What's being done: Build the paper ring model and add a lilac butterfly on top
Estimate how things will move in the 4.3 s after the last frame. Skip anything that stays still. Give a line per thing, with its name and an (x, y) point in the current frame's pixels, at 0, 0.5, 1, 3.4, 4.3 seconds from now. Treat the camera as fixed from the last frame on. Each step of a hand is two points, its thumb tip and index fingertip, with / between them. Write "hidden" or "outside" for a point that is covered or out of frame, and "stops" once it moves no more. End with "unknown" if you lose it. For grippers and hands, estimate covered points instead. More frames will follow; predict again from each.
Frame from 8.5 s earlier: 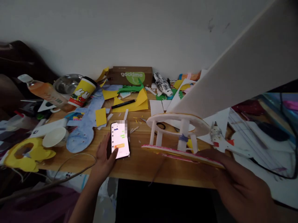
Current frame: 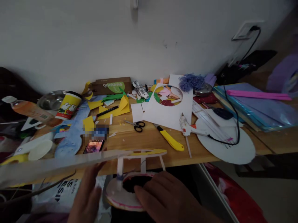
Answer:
white and yellow paper ring model: (135, 173) (130, 187) (112, 188) outside outside
strand of lilac-blue yarn: (120, 177) (107, 186) (128, 198) hidden outside
left hand: (100, 178)/(99, 156) (106, 202)/(109, 196) (82, 204)/(86, 192) outside outside
right hand: (144, 197)/(136, 192) (203, 212)/(194, 197) (153, 222)/(148, 209) unknown

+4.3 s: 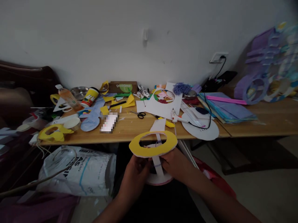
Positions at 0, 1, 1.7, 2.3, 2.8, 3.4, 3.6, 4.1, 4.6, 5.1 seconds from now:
white and yellow paper ring model: (154, 155) (155, 168) (157, 160) (152, 160) (150, 167) (151, 171) stops
strand of lilac-blue yarn: (157, 165) (159, 157) (157, 170) (152, 174) (148, 177) (152, 183) (152, 183) (153, 183) (150, 177) (149, 179)
left hand: (152, 160)/(150, 153) (154, 179)/(155, 174) (141, 168)/(141, 174) (169, 210)/(176, 196) (136, 181)/(140, 173) (148, 180)/(149, 185) (150, 178)/(149, 180) (149, 177)/(146, 180) (141, 174)/(140, 176) (144, 186)/(150, 186)
right hand: (160, 159)/(148, 158) (158, 172)/(146, 166) (173, 190)/(160, 165) (161, 181)/(153, 171) (160, 171)/(156, 172) (157, 170)/(161, 176) (157, 172)/(156, 171) (155, 173)/(159, 175) (156, 187)/(156, 179) (153, 186)/(150, 169)

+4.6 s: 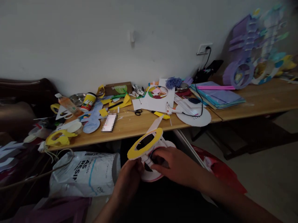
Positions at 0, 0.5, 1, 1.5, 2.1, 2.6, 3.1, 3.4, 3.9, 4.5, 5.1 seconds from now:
white and yellow paper ring model: (147, 153) (147, 154) (147, 153) (148, 154) (148, 156) (148, 158) (152, 163) (153, 163) (153, 166) (150, 168) (152, 172)
strand of lilac-blue yarn: (147, 160) (146, 161) (145, 159) (145, 160) (146, 162) (148, 165) (151, 171) (152, 168) (150, 164) (145, 169) (148, 172)
left hand: (138, 158)/(139, 161) (142, 167)/(146, 166) (140, 165)/(142, 160) (143, 159)/(146, 157) (142, 162)/(146, 159) (150, 164)/(151, 159) (143, 171)/(148, 168) (146, 175)/(148, 169) (144, 167)/(148, 167) (138, 173)/(143, 170) (145, 182)/(147, 184)
right hand: (152, 167)/(152, 162) (150, 166)/(146, 154) (153, 160)/(147, 158) (151, 155)/(148, 157) (152, 156)/(148, 157) (156, 159)/(150, 162) (160, 171)/(152, 169) (162, 164)/(157, 168) (157, 164)/(155, 168) (163, 166)/(156, 167) (158, 180)/(148, 176)

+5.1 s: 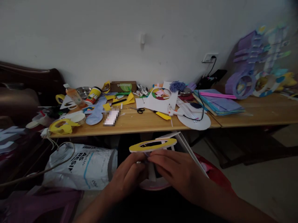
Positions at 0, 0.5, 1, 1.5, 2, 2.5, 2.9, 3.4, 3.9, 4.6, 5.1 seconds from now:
white and yellow paper ring model: (152, 160) (155, 159) (154, 157) (154, 155) (154, 153) (157, 154) (159, 152) (158, 151) (160, 155) stops
strand of lilac-blue yarn: (148, 159) (150, 160) hidden hidden hidden (158, 152) (158, 152) (159, 150) hidden hidden (159, 147)
left hand: (144, 169)/(146, 170) (140, 169)/(148, 170) (142, 168)/(155, 167) (149, 165)/(154, 171) (145, 159)/(157, 153) (150, 156)/(149, 165) (150, 155)/(152, 162) (153, 157)/(157, 156) (153, 153)/(153, 155) (155, 154)/(158, 151) (152, 152)/(155, 149)
right hand: (158, 165)/(149, 161) (157, 161)/(151, 160) (162, 164)/(155, 164) (164, 161)/(158, 166) (163, 156)/(155, 155) (170, 160)/(163, 145) (166, 155)/(161, 153) (167, 152)/(159, 148) (166, 148)/(157, 147) (172, 151)/(162, 152) (166, 145)/(158, 145)

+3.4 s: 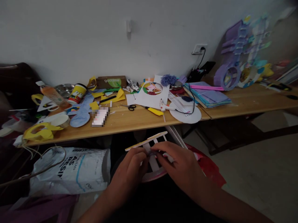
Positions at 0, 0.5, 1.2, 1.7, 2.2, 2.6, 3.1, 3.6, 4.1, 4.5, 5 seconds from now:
strand of lilac-blue yarn: (150, 153) hidden hidden (151, 149) (150, 148) (149, 146) (150, 147) (148, 145) (148, 145) (150, 148) (148, 149)
left hand: (145, 161)/(148, 160) (144, 156)/(144, 159) (146, 156)/(150, 153) (144, 155)/(146, 152) (145, 150)/(154, 141) (144, 152)/(147, 146) (144, 151)/(148, 145) (142, 148)/(146, 145) (141, 150)/(147, 142) (143, 155)/(146, 148) (143, 153)/(145, 149)
right hand: (159, 154)/(151, 151) (157, 150)/(148, 150) (164, 152)/(154, 154) (158, 146)/(150, 147) (154, 141)/(148, 141) (155, 142)/(147, 144) (153, 143)/(146, 141) (152, 142)/(147, 143) (153, 142)/(148, 144) (157, 145)/(150, 147) (159, 147)/(148, 150)

